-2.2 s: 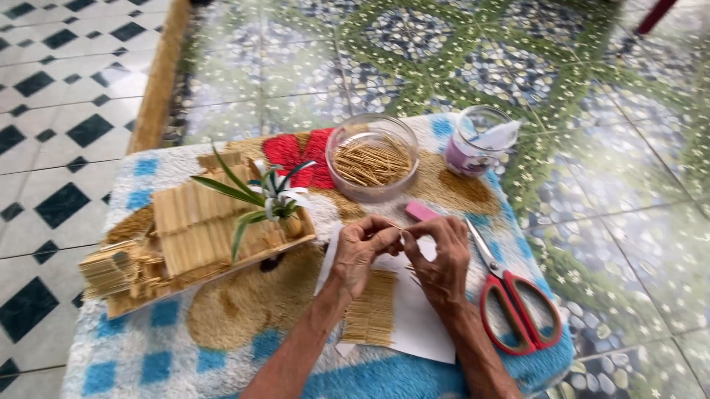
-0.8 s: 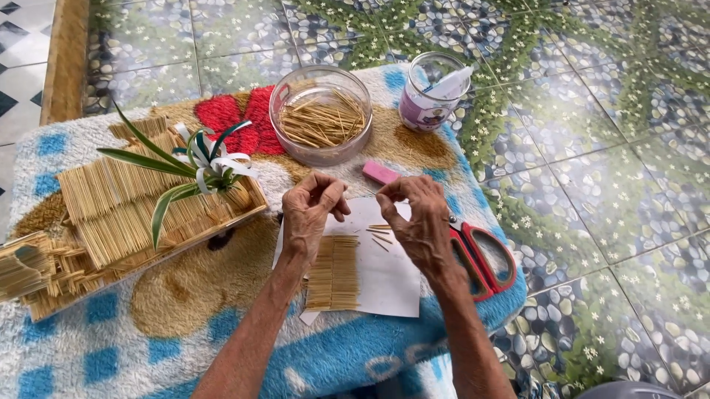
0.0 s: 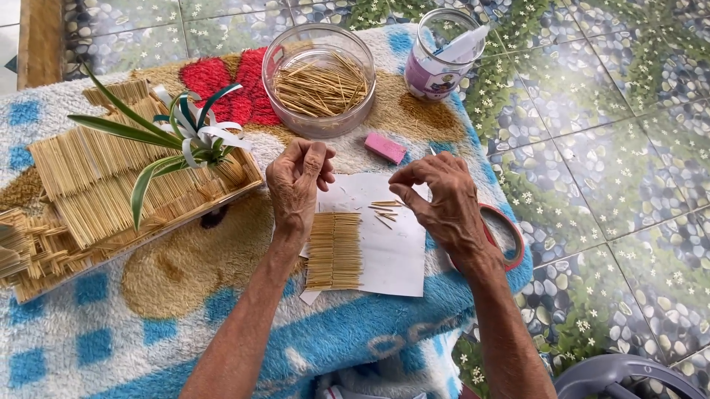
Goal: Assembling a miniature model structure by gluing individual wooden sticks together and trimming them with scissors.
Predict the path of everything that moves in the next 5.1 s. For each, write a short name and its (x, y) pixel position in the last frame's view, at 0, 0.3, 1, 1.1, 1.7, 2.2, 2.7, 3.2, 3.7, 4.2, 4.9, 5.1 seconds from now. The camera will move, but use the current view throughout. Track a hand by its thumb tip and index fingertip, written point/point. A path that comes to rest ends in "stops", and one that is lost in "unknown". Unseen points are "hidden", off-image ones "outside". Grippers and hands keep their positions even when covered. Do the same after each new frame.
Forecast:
thin wooden stick: hidden hidden hidden hidden hidden (305, 44) (306, 25) (317, 136) (310, 137) (308, 131) (312, 134) (314, 133)
right hand: (391, 185)/(394, 185) (367, 105)/(373, 98) (342, 52)/(346, 56) (342, 57)/(344, 56) (323, 60)/(322, 63) (306, 37)/(307, 32) (314, 42)/(321, 43) (325, 152)/(334, 149) (331, 121)/(338, 121) (307, 63)/(317, 66) (305, 44)/(308, 43) (304, 43)/(309, 44)

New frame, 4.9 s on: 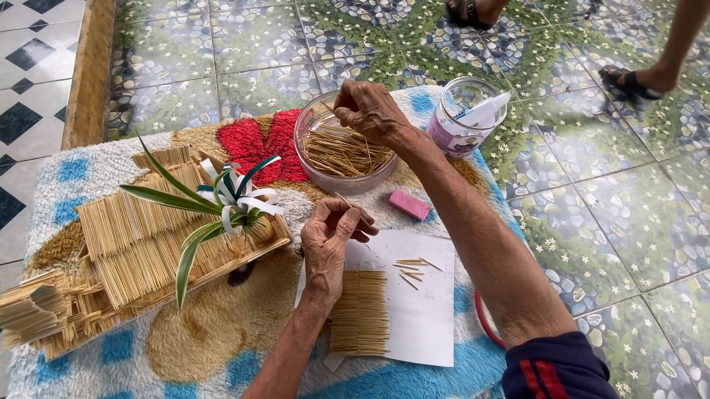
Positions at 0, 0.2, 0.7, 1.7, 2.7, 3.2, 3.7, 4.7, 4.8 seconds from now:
small bundle of wooden sticks: hidden hidden hidden (371, 223) (387, 221) (380, 223) stops
thin wooden stick: (328, 107) (331, 110) (370, 199) hidden hidden hidden hidden hidden hidden
left hand: (357, 207)/(357, 212) (359, 207)/(359, 212) (360, 207)/(359, 209) (374, 216)/(375, 219) (383, 225)/(384, 221) (377, 222)/(374, 226) stops
right hand: (337, 112)/(340, 111) (336, 112)/(341, 113) (371, 208)/(375, 200) (360, 251)/(374, 188) (392, 212)/(397, 212) (384, 226)/(384, 222) (380, 226)/(384, 224) (387, 218)/(387, 225) (384, 219)/(385, 223)

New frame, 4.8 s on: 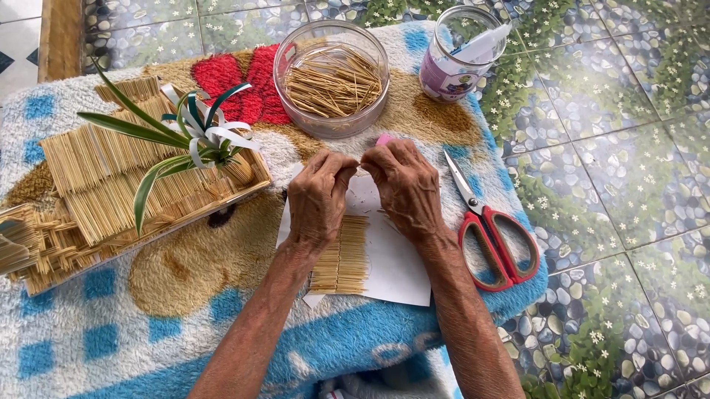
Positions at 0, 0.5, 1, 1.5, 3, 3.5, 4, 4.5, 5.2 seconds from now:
red-handled scissors: (486, 227) (486, 227) (486, 227) (486, 227) (486, 227) (486, 227) (483, 223) (442, 218) (445, 214)
small bundle of wooden sticks: (359, 165) (365, 168) (357, 159) (361, 169) (354, 159) (348, 155) (357, 161) (371, 172) (369, 171)
left hand: (354, 163)/(354, 167) (362, 165)/(361, 165) (358, 159)/(357, 158) (360, 165)/(361, 161) (359, 158)/(360, 159) (351, 157)/(350, 155) (358, 161)/(359, 159) (370, 177)/(374, 174) (369, 177)/(370, 171)
right hand: (366, 159)/(366, 162) (366, 167)/(369, 165) (354, 162)/(362, 151) (357, 160)/(364, 152) (340, 185)/(353, 136) (412, 152)/(415, 149) (474, 248)/(502, 232) (447, 247)/(459, 209) (442, 238)/(457, 203)

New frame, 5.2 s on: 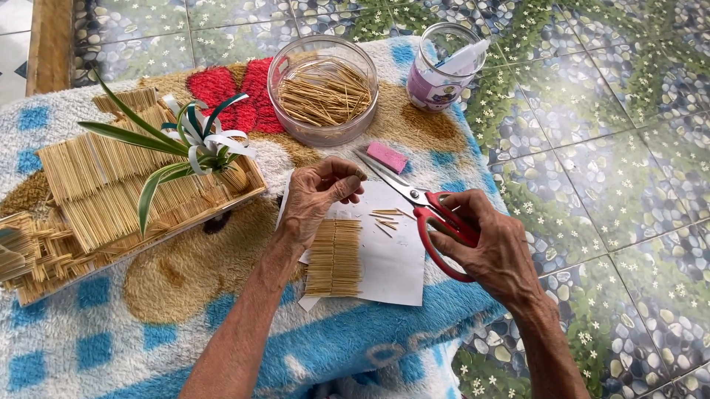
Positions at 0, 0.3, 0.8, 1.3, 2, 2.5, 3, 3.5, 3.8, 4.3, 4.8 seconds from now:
red-handled scissors: (433, 214) (416, 213) (405, 207) (407, 210) (413, 204) (450, 195) (465, 212) stops
pink sanding block: (387, 156) (387, 156) (387, 156) (387, 156) (387, 156) (387, 156) (387, 156) (365, 143) (375, 141) stops
small bundle of wooden sticks: (361, 176) (358, 183) (358, 184) (359, 185) (359, 185) (359, 180) (353, 169) (343, 162) stops
left hand: (361, 181)/(361, 176) (359, 180)/(361, 173) (363, 186)/(361, 180) (364, 187)/(361, 185) (366, 183)/(364, 179) (364, 177)/(364, 176) (359, 175)/(357, 167) (349, 166)/(344, 163) (349, 167)/(345, 165) (348, 166)/(347, 168) (344, 170)/(346, 166)
right hand: (431, 239)/(444, 205) (410, 235)/(426, 201) (395, 235)/(416, 198) (408, 228)/(421, 206) (409, 227)/(422, 195) (447, 206)/(460, 196) (406, 167)/(412, 154) (382, 163)/(380, 138) (387, 158)/(379, 133) (390, 151)/(377, 130) (387, 151)/(378, 130)

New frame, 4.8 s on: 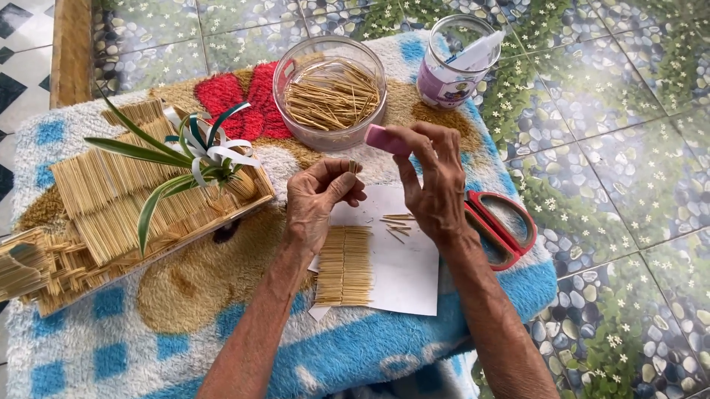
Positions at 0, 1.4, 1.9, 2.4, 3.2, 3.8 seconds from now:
pink sanding block: (386, 140) (366, 156) (375, 150) (380, 145) (368, 152) (359, 153)
right hand: (399, 153)/(388, 131) (380, 165)/(371, 149) (387, 159)/(380, 142) (394, 156)/(388, 141) (374, 164)/(369, 141) (372, 166)/(372, 147)

